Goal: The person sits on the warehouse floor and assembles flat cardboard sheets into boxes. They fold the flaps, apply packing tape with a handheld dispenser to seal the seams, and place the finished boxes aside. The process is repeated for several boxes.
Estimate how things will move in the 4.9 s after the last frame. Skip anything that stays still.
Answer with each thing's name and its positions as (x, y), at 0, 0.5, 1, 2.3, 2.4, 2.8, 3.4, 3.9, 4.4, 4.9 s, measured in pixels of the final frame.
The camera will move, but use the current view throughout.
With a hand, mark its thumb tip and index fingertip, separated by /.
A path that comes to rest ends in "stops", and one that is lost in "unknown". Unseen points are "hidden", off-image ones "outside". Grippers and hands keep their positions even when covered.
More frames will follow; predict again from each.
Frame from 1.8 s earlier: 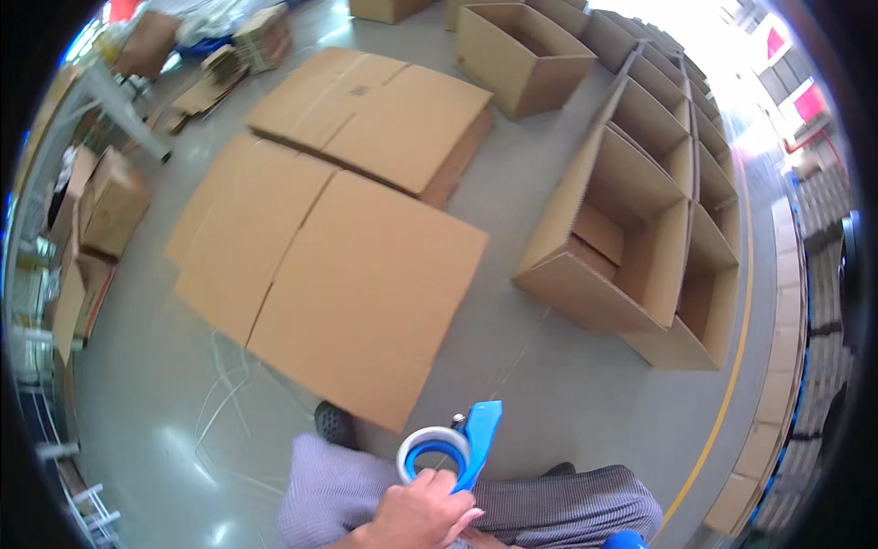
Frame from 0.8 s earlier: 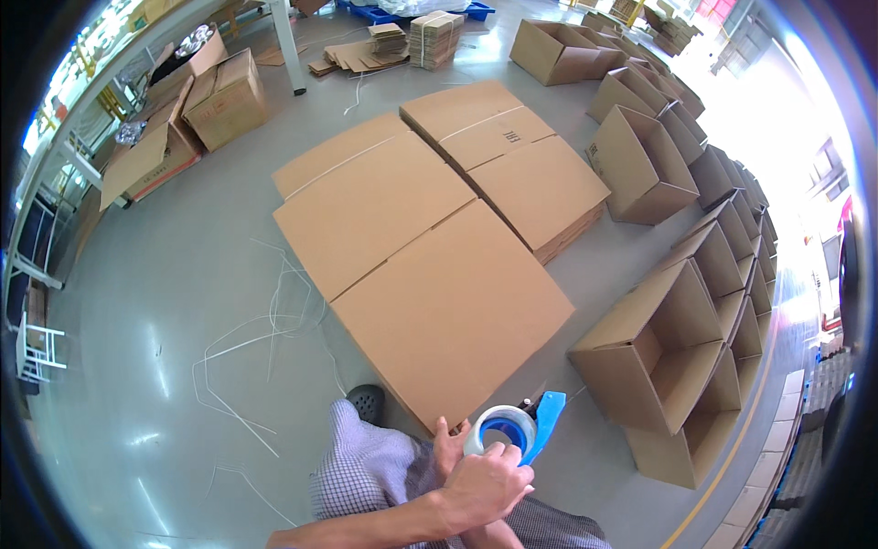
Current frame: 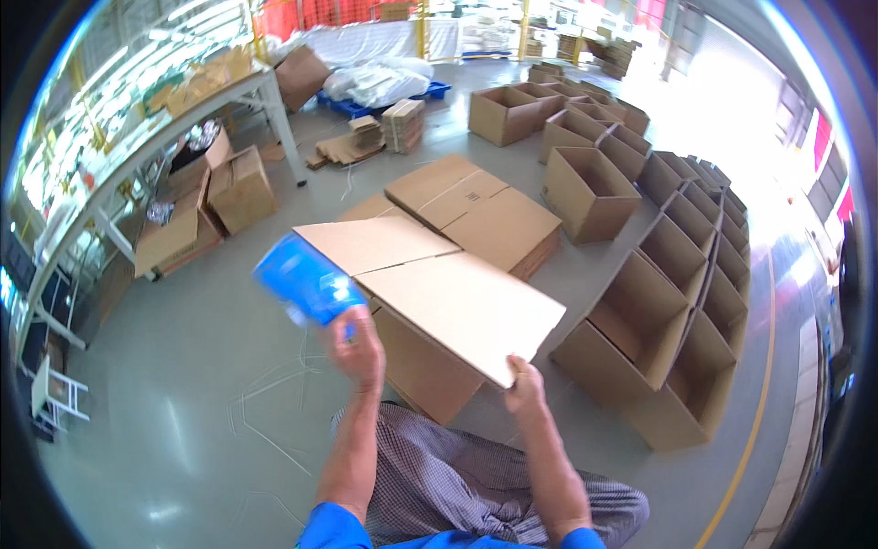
blue tape dispenser: (310, 281) (407, 341) (444, 354) (445, 356) (445, 356) (431, 352) (443, 351) (562, 353) (581, 411) (569, 405)
folding brown cardboard box: (432, 288) (516, 392) (559, 429) (557, 408) (559, 412) (542, 404) (546, 388) (617, 428) (636, 391) (630, 382)
left hand: (361, 317)/(357, 316) (439, 326)/(443, 343) (487, 363)/(483, 363) (485, 361)/(489, 350) (478, 361)/(483, 350) (465, 355)/(471, 343) (489, 370)/(486, 351) (610, 380)/(591, 366) (623, 428)/(601, 421) (622, 427)/(593, 408)
right hand: (511, 358)/(506, 356) (591, 477)/(582, 472) (557, 515)/(548, 503) (610, 504)/(609, 489) (604, 508)/(606, 493) (600, 497)/(602, 481) (610, 482)/(609, 475) (597, 516)/(573, 518) (604, 476)/(612, 458) (622, 437)/(617, 427)

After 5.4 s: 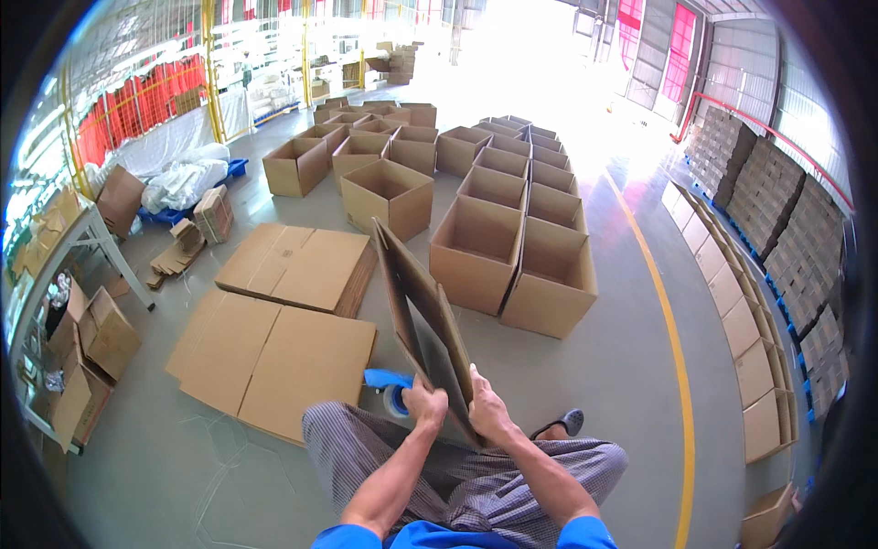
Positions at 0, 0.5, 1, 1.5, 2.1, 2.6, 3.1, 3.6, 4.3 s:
blue tape dispenser: (391, 388) (357, 387) (360, 345) (441, 369) (390, 376) (360, 368) (374, 364) (379, 362) (499, 428)
folding brown cardboard box: (425, 336) (484, 397) (469, 411) (481, 413) (472, 415) (472, 417) (482, 429) (473, 430) (490, 420)
left hand: (438, 392)/(427, 378) (404, 421)/(392, 390) (388, 379)/(387, 355) (449, 407)/(457, 386) (402, 419)/(413, 398) (383, 375)/(375, 361) (398, 362)/(385, 362) (408, 380)/(400, 361) (494, 413)/(486, 415)
right hand: (476, 404)/(479, 368) (571, 390)/(588, 362) (549, 482)/(568, 440) (475, 452)/(477, 421) (458, 449)/(450, 428) (541, 348)/(549, 334) (516, 433)/(519, 434) (551, 430)/(555, 436) (547, 426)/(551, 427)

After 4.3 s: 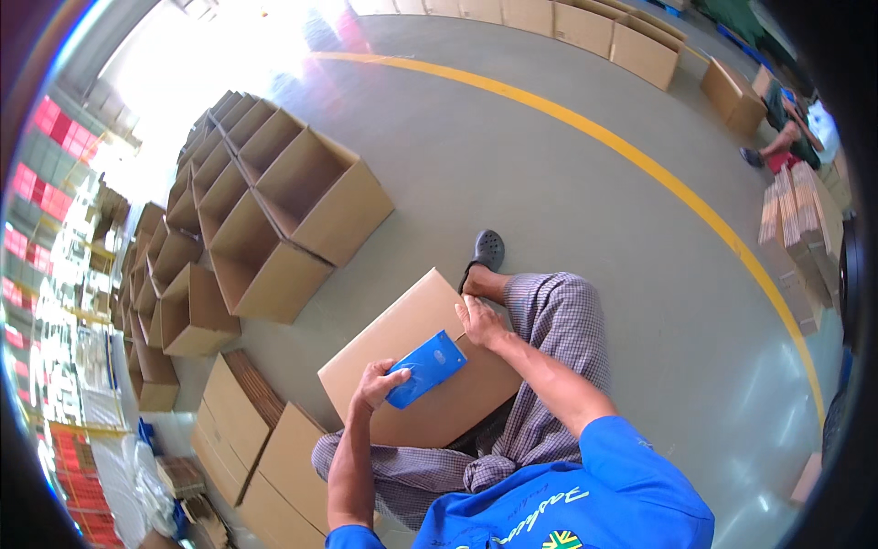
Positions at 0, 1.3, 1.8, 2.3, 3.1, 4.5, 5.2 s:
blue tape dispenser: (424, 369) (386, 386) (405, 385) (405, 384) (410, 385) (359, 446) (364, 440)
left hand: (402, 371)/(405, 371) (380, 384)/(372, 390) (401, 381)/(386, 386) (400, 379)/(386, 383) (407, 383)/(393, 387) (349, 452)/(349, 453) (364, 439)/(361, 440)
right hand: (461, 305)/(469, 294) (486, 291)/(492, 303) (493, 300)/(496, 310) (482, 309)/(490, 315) (425, 334)/(425, 306) (362, 434)/(353, 419) (369, 439)/(370, 434)

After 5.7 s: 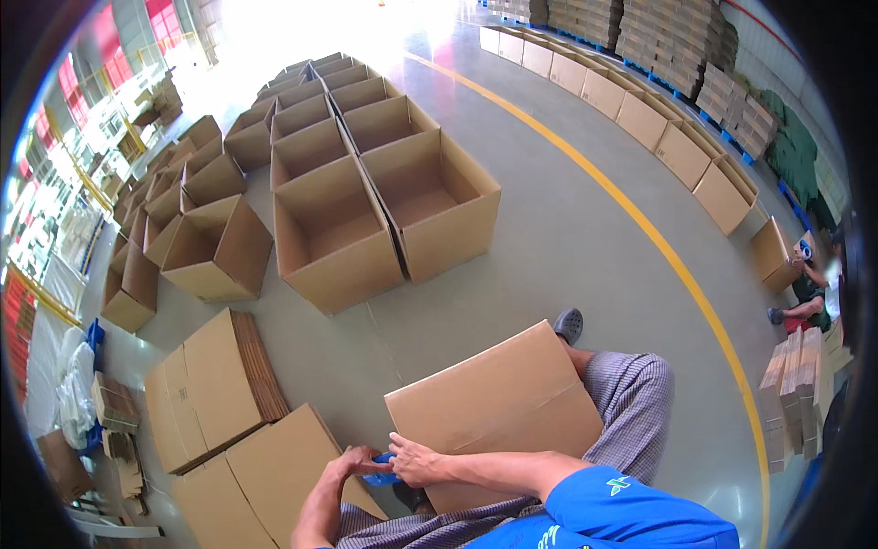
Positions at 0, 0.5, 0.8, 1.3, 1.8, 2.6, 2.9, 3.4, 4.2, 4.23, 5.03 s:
blue tape dispenser: (380, 469) (367, 467) (351, 459) (399, 449) (311, 359) (358, 434) (382, 412) (400, 424) (501, 493) (500, 489) (431, 470)
folding brown cardboard box: (494, 412) (495, 419) (494, 424) (503, 418) (470, 398) (448, 389) (479, 366) (475, 364) stops
left hand: (390, 469)/(378, 462) (394, 461)/(385, 458) (363, 446)/(360, 457) (414, 450)/(403, 461) (340, 380)/(328, 387) (376, 434)/(372, 448) (400, 422)/(389, 431) (423, 441)/(410, 446) (494, 508)/(479, 494) (497, 506)/(478, 496) (436, 474)/(407, 473)
right hand: (403, 474)/(408, 466) (401, 477)/(411, 474) (405, 475)/(397, 461) (554, 383)/(585, 359) (554, 394)/(563, 387) (535, 414)/(549, 386) (511, 442)/(505, 411) (506, 429)/(497, 421) (539, 468)/(529, 472) (535, 466)/(528, 472) (572, 383)/(576, 393)

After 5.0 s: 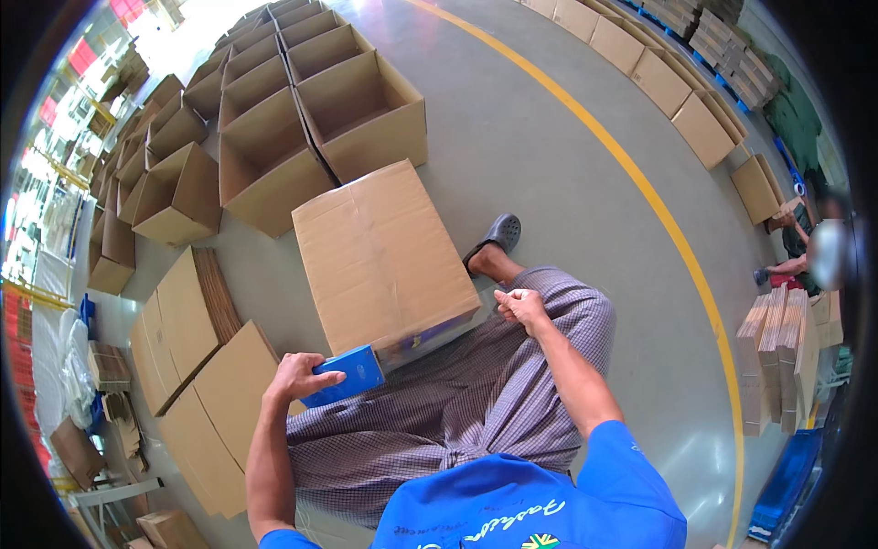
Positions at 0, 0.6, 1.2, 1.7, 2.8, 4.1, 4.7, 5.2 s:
blue tape dispenser: (343, 376) (343, 375) (322, 380) (328, 375) (377, 258) stops
left hand: (341, 378)/(320, 378) (348, 374)/(322, 375) (323, 386)/(302, 375) (334, 369)/(308, 368) (416, 336)/(412, 316) (380, 346)/(353, 350) (367, 358)/(354, 346) (362, 353)/(326, 357)
right hand: (495, 291)/(503, 303) (452, 364)/(457, 356) (432, 318)/(439, 327) (436, 315)/(442, 326) (448, 332)/(452, 332) (457, 307)/(477, 298) (477, 283)/(480, 283) (477, 282)/(489, 279)

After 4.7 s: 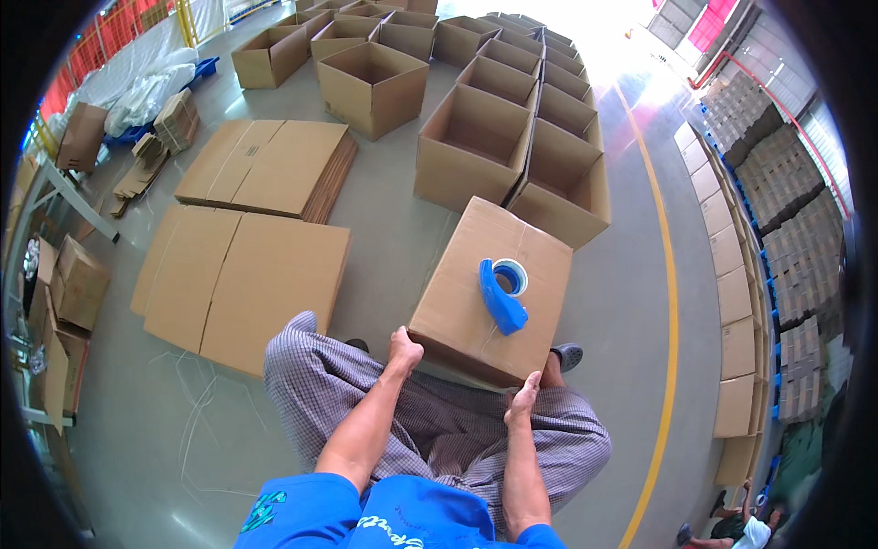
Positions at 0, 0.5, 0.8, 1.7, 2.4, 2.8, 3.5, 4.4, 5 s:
blue tape dispenser: (503, 294) (503, 294) (491, 300) (386, 243) (365, 288) (401, 313) (418, 316) (436, 416) (373, 351)
folding brown cardboard box: (491, 292) (496, 292) (487, 297) (486, 312) (496, 271) (486, 267) (487, 303) stops
left hand: (412, 348)/(408, 329) (415, 341)/(386, 316) (482, 310)/(498, 289) (410, 258)/(393, 243) (359, 320)/(351, 305) (394, 340)/(391, 324) (395, 337)/(406, 320) (423, 422)/(413, 401) (374, 355)/(356, 335)
right hand: (539, 373)/(532, 374) (537, 372)/(538, 377) (500, 384)/(506, 392) (518, 388)/(523, 400) (558, 315)/(585, 310) (549, 310)/(574, 305) (506, 382)/(532, 363) (477, 417)/(469, 416) (546, 387)/(542, 392)

